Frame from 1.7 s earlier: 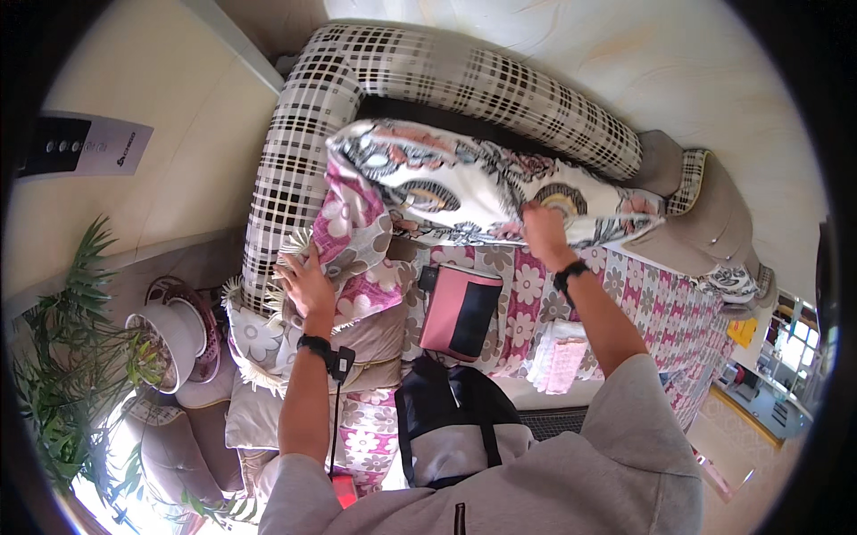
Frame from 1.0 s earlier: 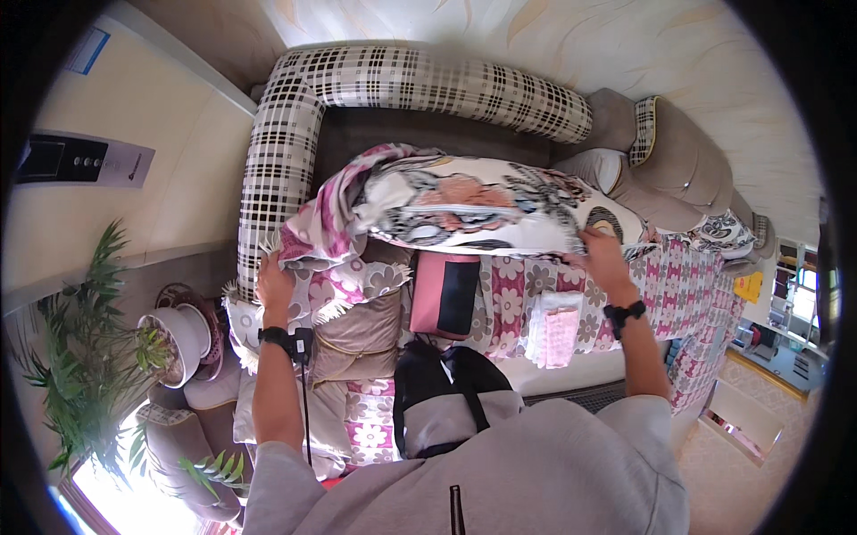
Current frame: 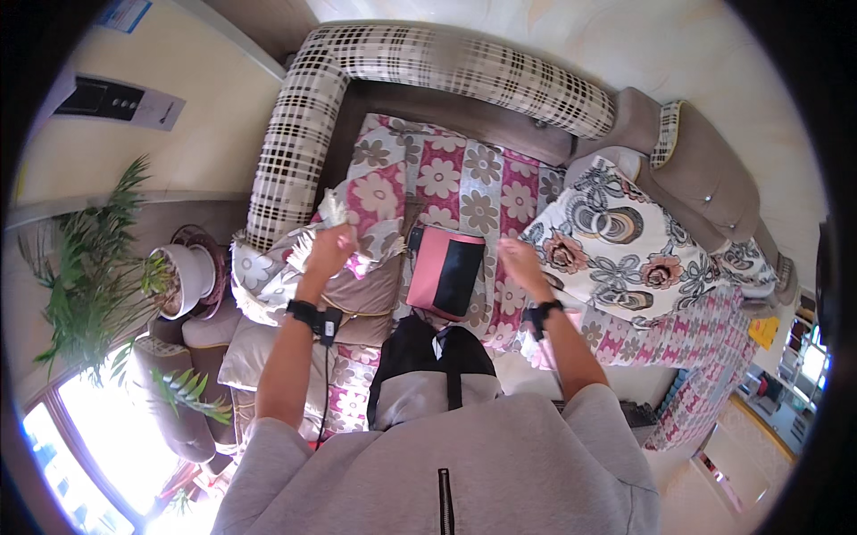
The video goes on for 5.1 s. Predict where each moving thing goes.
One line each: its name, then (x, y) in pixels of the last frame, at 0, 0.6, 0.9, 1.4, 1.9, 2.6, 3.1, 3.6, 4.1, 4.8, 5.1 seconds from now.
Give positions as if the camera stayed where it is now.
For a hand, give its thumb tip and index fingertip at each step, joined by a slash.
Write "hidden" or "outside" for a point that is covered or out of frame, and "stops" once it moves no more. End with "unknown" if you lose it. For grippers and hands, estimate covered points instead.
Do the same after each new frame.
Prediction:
pink and grey floral fringed sofa cover: (368, 214) (369, 235) (391, 251) (357, 267) (361, 258) (374, 263) (372, 258) (384, 253) (387, 248) (354, 239) (397, 228)
left hand: (351, 244)/(347, 238) (375, 289)/(367, 279) (391, 231)/(379, 226) (431, 294)/(437, 274) (411, 252)/(412, 248) (495, 306)/(509, 305) (494, 313)/(505, 304) (473, 295)/(471, 257) (397, 272)/(396, 254) (469, 286)/(471, 256) (421, 278)/(421, 265)
right hand: (499, 248)/(502, 242) (408, 242)/(406, 246) (424, 305)/(416, 314) (418, 244)/(434, 230) (477, 233)/(471, 236) (484, 263)/(502, 259) (503, 233)/(510, 245) (547, 215)/(539, 218) (558, 245)/(556, 231) (467, 268)/(462, 243) (597, 202)/(583, 188)

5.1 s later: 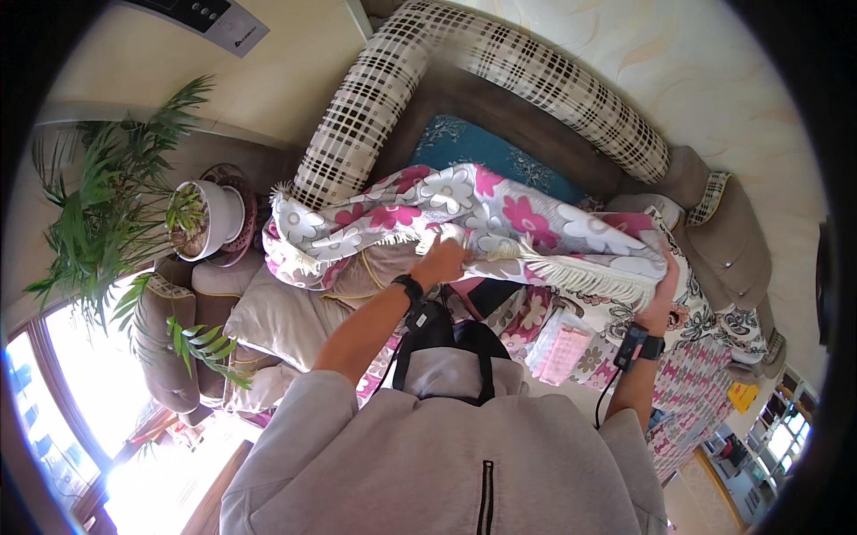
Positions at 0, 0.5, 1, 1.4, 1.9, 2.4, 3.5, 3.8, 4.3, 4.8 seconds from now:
pink and grey floral fringed sofa cover: (462, 221) (467, 174) (436, 216) (448, 221) (408, 99) (411, 107) (436, 86) (439, 75) (453, 87) (444, 80)
left hand: (465, 273)/(467, 260) (457, 135)/(450, 109) (444, 260)/(463, 265) (369, 244)/(378, 246) (317, 93)/(294, 84) (358, 147)/(334, 125) (440, 117)/(426, 94) (457, 100)/(448, 87) (465, 110)/(456, 103) (470, 101)/(469, 98)
right hand: (655, 252)/(644, 235) (590, 200)/(546, 195) (608, 238)/(586, 226) (627, 282)/(609, 277) (573, 46)/(555, 41) (514, 61)/(515, 36) (503, 40)/(503, 25) (494, 28)/(499, 12) (486, 35)/(491, 18) (488, 39)/(494, 20)

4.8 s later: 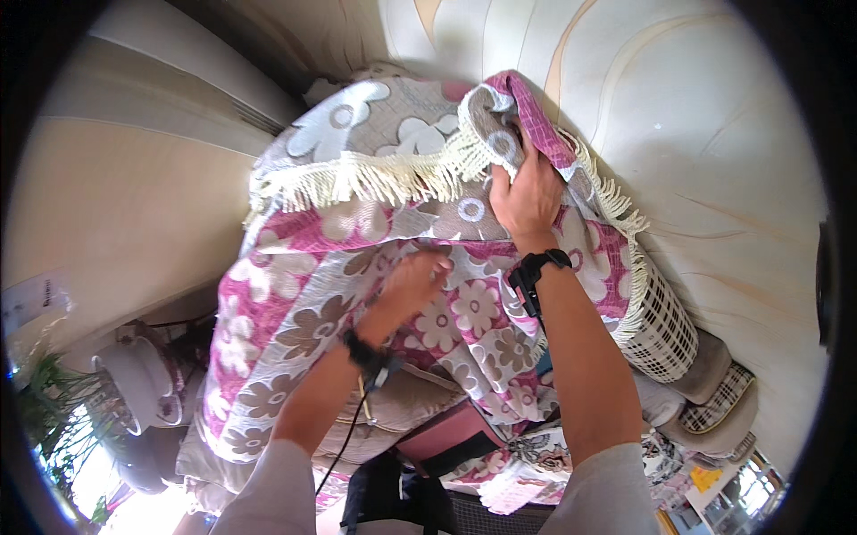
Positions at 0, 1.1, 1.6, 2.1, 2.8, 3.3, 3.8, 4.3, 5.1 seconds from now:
pink and grey floral fringed sofa cover: (408, 241) (434, 241) (418, 234) (387, 238) (407, 239) (410, 242) (388, 252) (379, 255) (374, 248)
left hand: (448, 267)/(447, 257) (291, 78)/(281, 76) (308, 186)/(297, 144) (287, 190)/(264, 177) (268, 181)/(280, 178) (247, 188)/(244, 201) (211, 289)/(211, 287) (207, 373)/(215, 368) (201, 377)/(194, 373)
right hand: (500, 165)/(520, 124) (459, 158)/(489, 143) (463, 159)/(487, 143) (483, 155)/(502, 129) (481, 151)/(498, 134) (472, 150)/(489, 139) (477, 146)/(494, 118) (490, 146)/(506, 120) (485, 152)/(505, 124)

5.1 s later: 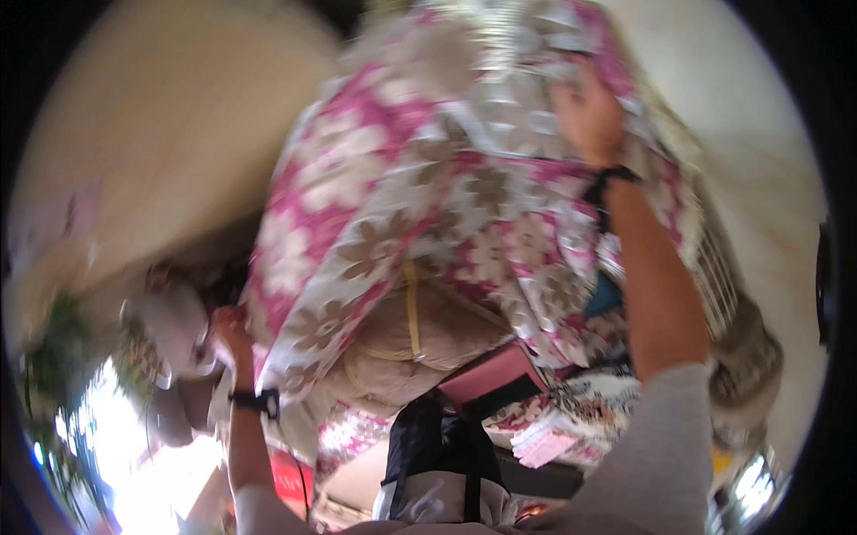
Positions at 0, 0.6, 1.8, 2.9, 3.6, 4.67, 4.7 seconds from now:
pink and grey floral fringed sofa cover: (442, 167) (489, 176) (539, 223) (498, 210) (538, 250) (620, 280) (622, 279)
left hand: (238, 314)/(230, 309) (369, 202)/(313, 159) (370, 190)/(319, 150) (378, 195)/(321, 152) (619, 259)/(668, 243) (686, 192)/(684, 168) (685, 190)/(685, 168)
right hand: (555, 83)/(572, 62) (599, 228)/(613, 225) (603, 318)/(617, 310) (607, 330)/(604, 328) (654, 362)/(657, 358) (709, 328)/(710, 327) (709, 328)/(710, 326)

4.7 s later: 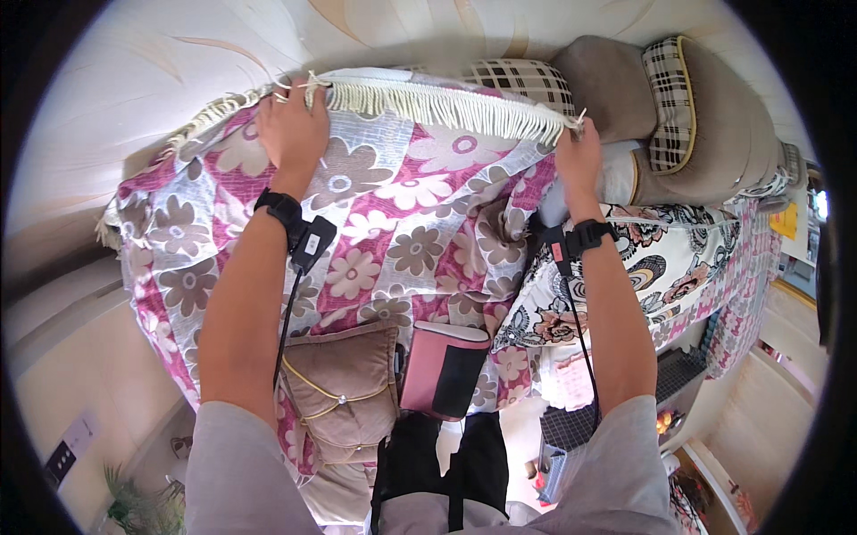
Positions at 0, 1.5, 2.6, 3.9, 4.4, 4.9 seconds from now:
pink and grey floral fringed sofa cover: (359, 218) (356, 186) (329, 221) (264, 228) (247, 229) (262, 234)
left hand: (319, 95)/(301, 84) (308, 100)/(298, 95) (303, 103)/(285, 107) (147, 210)/(133, 197) (98, 222)/(83, 240) (135, 225)/(128, 222)
right hand: (562, 125)/(566, 121) (544, 70)/(552, 57) (498, 75)/(505, 80) (347, 96)/(357, 76) (360, 92)/(366, 76) (361, 92)/(368, 79)

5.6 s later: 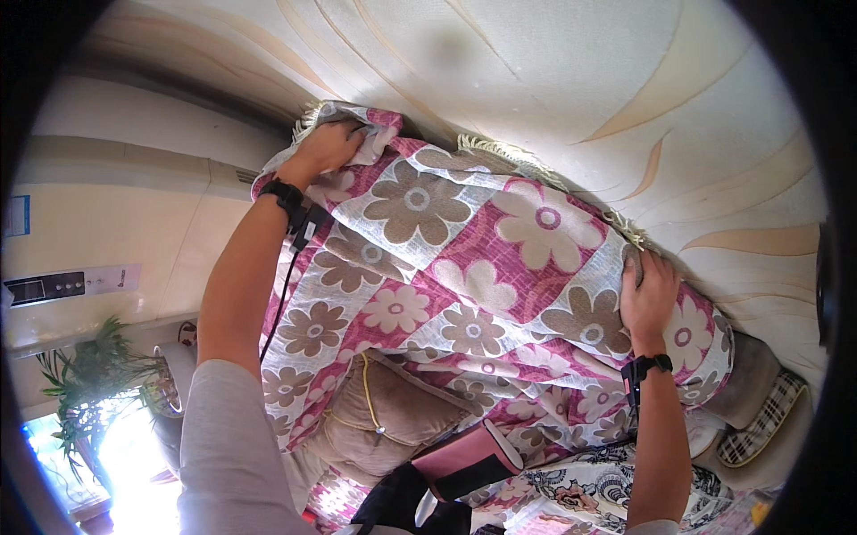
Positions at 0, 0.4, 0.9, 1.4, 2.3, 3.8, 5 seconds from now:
pink and grey floral fringed sofa cover: (462, 288) (466, 285) (465, 288) (474, 290) (428, 367) (464, 394) (484, 395)
left hand: (365, 133)/(363, 128) (382, 129)/(357, 130) (414, 159)/(414, 138) (390, 148)/(380, 121) (314, 383)/(307, 371) (376, 370)/(381, 357) (142, 310)/(155, 302)
right hand: (634, 263)/(643, 251) (637, 261)/(644, 259) (635, 263)/(645, 251) (644, 259)/(649, 249) (469, 368)/(477, 351) (393, 412)/(371, 396) (722, 341)/(723, 348)

